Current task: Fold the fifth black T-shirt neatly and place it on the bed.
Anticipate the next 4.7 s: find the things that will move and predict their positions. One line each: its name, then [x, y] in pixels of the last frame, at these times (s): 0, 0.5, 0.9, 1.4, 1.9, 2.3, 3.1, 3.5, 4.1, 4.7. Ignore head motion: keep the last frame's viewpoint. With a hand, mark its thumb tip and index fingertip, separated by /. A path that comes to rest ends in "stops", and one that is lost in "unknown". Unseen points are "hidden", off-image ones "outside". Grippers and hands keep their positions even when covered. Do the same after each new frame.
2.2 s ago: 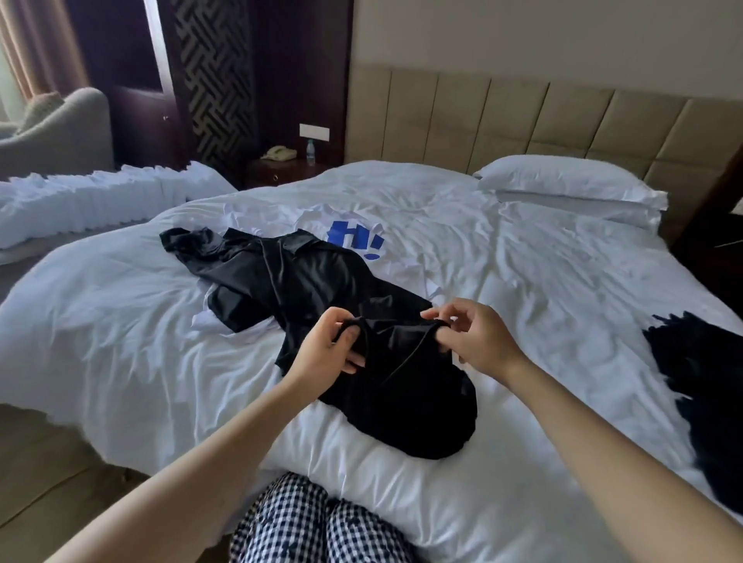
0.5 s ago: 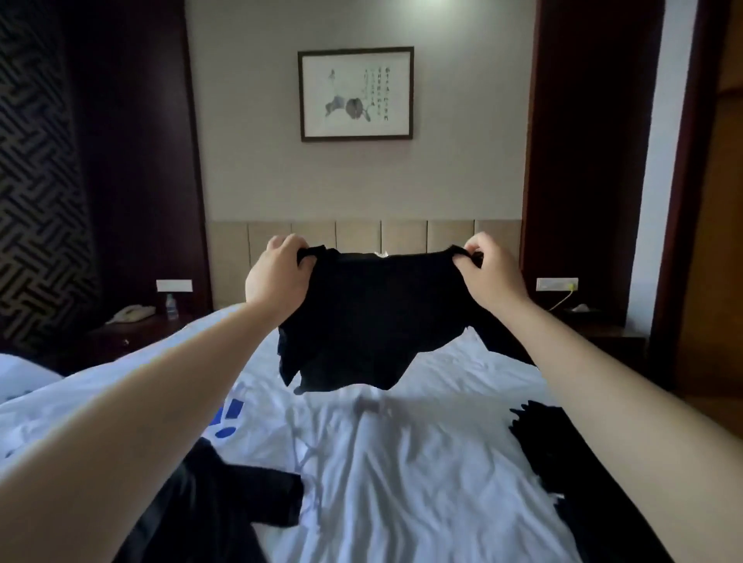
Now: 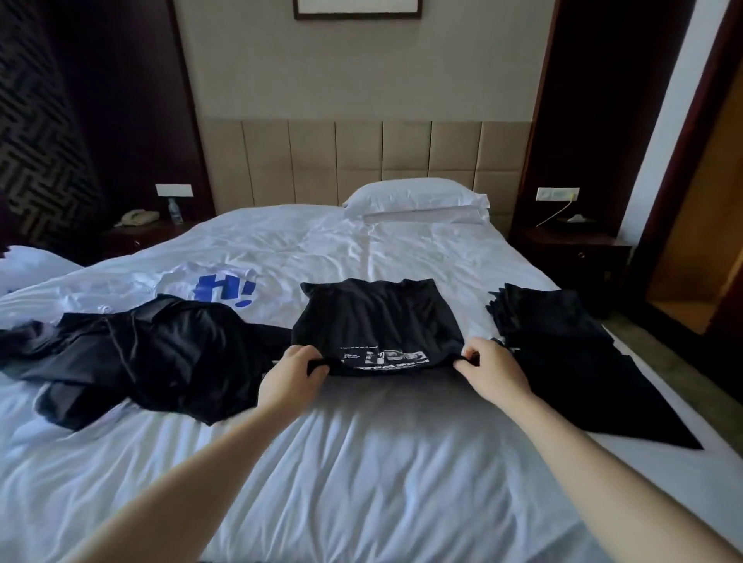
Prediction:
black T-shirt with white print: [377, 327] [382, 375] [383, 388] [380, 382] [381, 369] [381, 370] [351, 365] [352, 367] [377, 376] [377, 376]
left hand: [324, 363]/[321, 359] [324, 478]/[322, 470] [318, 509]/[323, 503] [278, 436]/[287, 434] [242, 387]/[236, 381] [247, 395]/[241, 393] [164, 410]/[162, 400] [169, 430]/[181, 417] [232, 436]/[228, 421] [407, 443]/[411, 431]
right hand: [457, 361]/[466, 363] [478, 472]/[477, 471] [493, 500]/[477, 504] [382, 419]/[364, 421] [279, 363]/[266, 362] [283, 376]/[269, 368] [220, 381]/[206, 381] [218, 391]/[217, 392] [282, 429]/[270, 418] [461, 428]/[449, 427]

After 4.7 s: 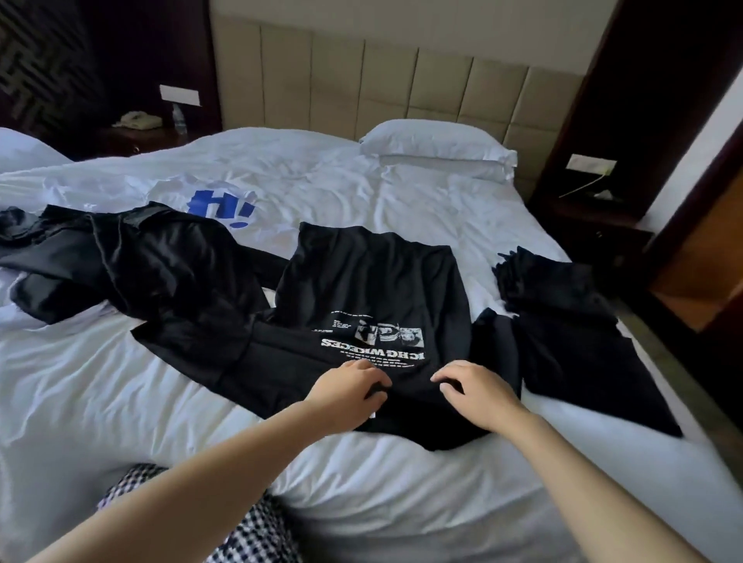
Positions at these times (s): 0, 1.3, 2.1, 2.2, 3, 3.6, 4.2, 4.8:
black T-shirt with white print: [366, 325] [363, 320] [350, 318] [343, 321] [291, 315] [288, 320] [291, 328] [310, 325]
left hand: [385, 390]/[391, 379] [483, 338]/[485, 333] [398, 327]/[390, 327] [371, 331]/[362, 332] [207, 384]/[186, 397] [204, 375]/[215, 360] [253, 408]/[264, 375] [241, 401]/[253, 397]
right hand: [443, 384]/[431, 381] [497, 347]/[490, 339] [462, 282]/[451, 268] [424, 267]/[411, 251] [170, 315]/[158, 317] [185, 328]/[170, 327] [309, 413]/[309, 391] [360, 401]/[350, 411]

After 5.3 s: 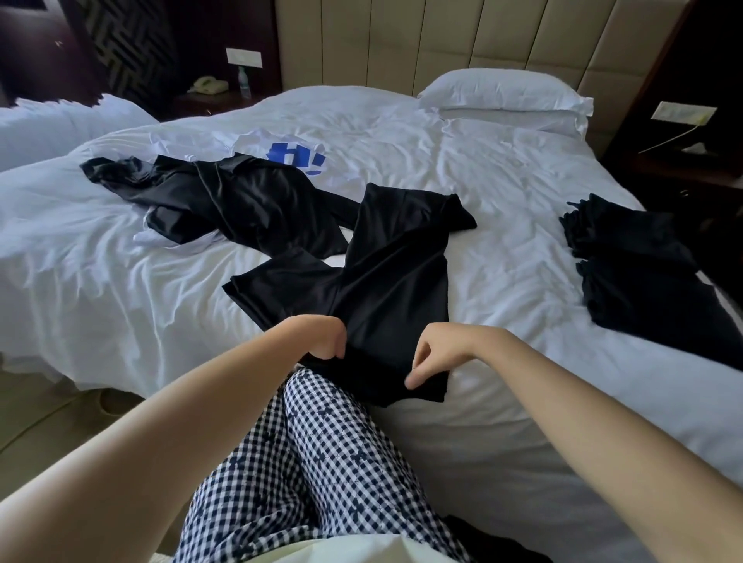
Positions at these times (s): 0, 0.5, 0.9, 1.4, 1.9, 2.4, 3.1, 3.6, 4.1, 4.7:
black T-shirt with white print: [383, 296] [380, 316] [380, 316] [392, 296] [397, 272] [400, 275] [378, 280] [379, 288] stops
left hand: [328, 346]/[339, 350] [401, 263]/[413, 262] [418, 240]/[431, 232] [411, 237]/[419, 225] [374, 210]/[379, 203] [358, 230]/[370, 224] [304, 265]/[305, 249] [277, 284]/[258, 264] [281, 269]/[259, 278] [311, 251]/[305, 254]
right hand: [406, 384]/[420, 381] [448, 251]/[442, 247] [454, 224]/[443, 215] [454, 221]/[444, 222] [401, 166]/[394, 171] [387, 200]/[379, 192] [348, 267]/[340, 258] [331, 304]/[328, 301] [330, 309]/[326, 303] [350, 320]/[335, 304]

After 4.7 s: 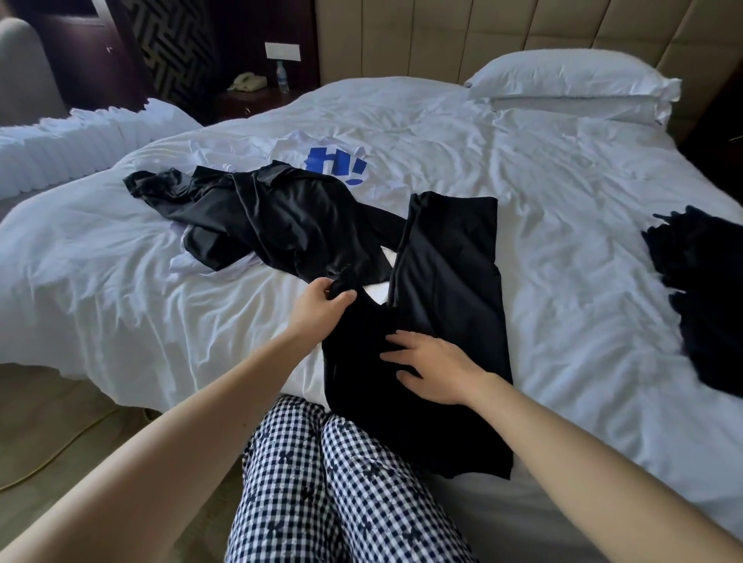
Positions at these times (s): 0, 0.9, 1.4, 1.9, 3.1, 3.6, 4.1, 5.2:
black T-shirt with white print: [435, 331] [452, 333] [446, 337] [451, 324] [446, 295] [447, 293] [453, 295] [444, 295]
left hand: [353, 290]/[346, 292] [404, 385]/[411, 378] [383, 451]/[397, 386] [379, 396]/[387, 383] [400, 269]/[389, 276] [382, 285]/[378, 291] [400, 349]/[405, 323] [395, 365]/[404, 339]
right hand: [397, 369]/[379, 346] [506, 424]/[502, 390] [486, 459]/[458, 403] [491, 404]/[512, 423] [489, 294]/[496, 297] [502, 314]/[518, 295] [506, 383]/[502, 344] [509, 381]/[485, 360]

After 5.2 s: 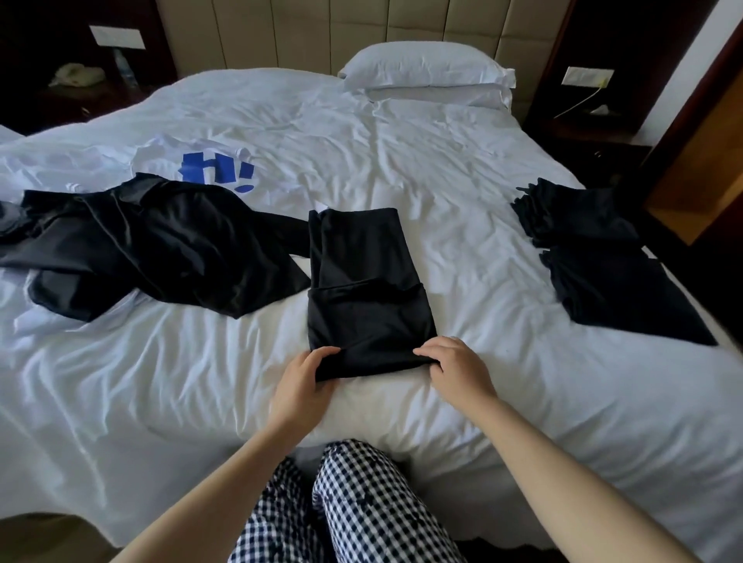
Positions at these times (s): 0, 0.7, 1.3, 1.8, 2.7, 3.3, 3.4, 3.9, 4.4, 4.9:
black T-shirt with white print: [366, 294] [392, 255] [470, 208] [472, 148] [425, 315] [413, 333] [414, 333] [416, 327] [460, 309] [614, 278]
left hand: [333, 375]/[337, 346] [321, 223]/[318, 201] outside outside [375, 250]/[367, 252] [370, 276]/[362, 279] [371, 276]/[360, 276] [375, 309]/[371, 281] [418, 291]/[420, 262] [570, 253]/[576, 222]
right hand: [439, 361]/[414, 347] [473, 215]/[481, 204] outside outside [489, 255]/[496, 252] [453, 286]/[462, 272] [453, 287]/[466, 273] [467, 316]/[472, 291] [517, 308]/[509, 271] [680, 277]/[675, 242]

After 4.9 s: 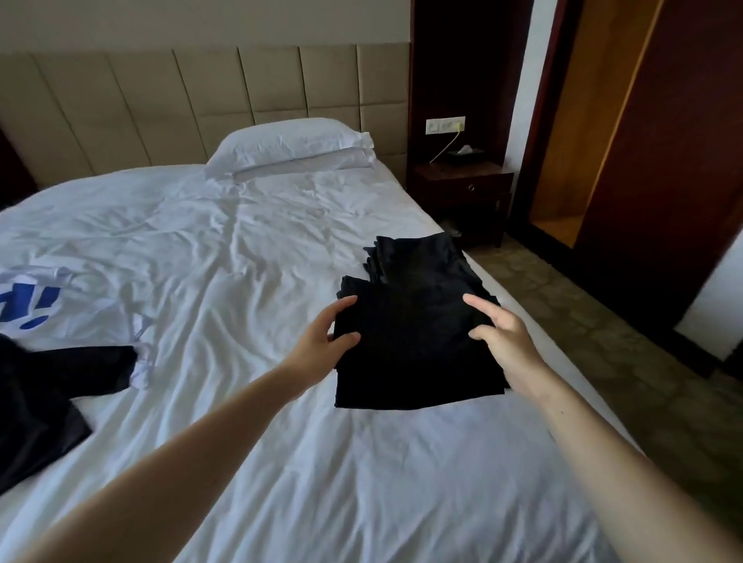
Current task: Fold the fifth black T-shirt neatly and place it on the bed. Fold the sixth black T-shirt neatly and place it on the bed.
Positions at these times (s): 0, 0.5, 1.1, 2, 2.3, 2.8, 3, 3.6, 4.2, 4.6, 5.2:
black T-shirt with white print: [416, 346] [459, 347] [448, 346] [449, 336] [449, 336] [449, 336] [449, 336] [449, 336] [449, 336] [449, 336] hidden
black T-shirt: [26, 412] [26, 412] [26, 412] [26, 412] [26, 412] [26, 412] [26, 412] outside outside outside [0, 518]
left hand: [353, 335]/[355, 298] [414, 324]/[411, 297] [427, 347]/[404, 325] [183, 451]/[175, 398] outside outside outside outside [33, 531]/[42, 482] [113, 521]/[138, 479] outside
right hand: [472, 332]/[460, 295] [499, 315]/[495, 294] [472, 338]/[489, 319] [238, 418]/[236, 372] [66, 451]/[65, 407] outside outside outside [136, 438]/[147, 451] [231, 423]/[228, 432] outside

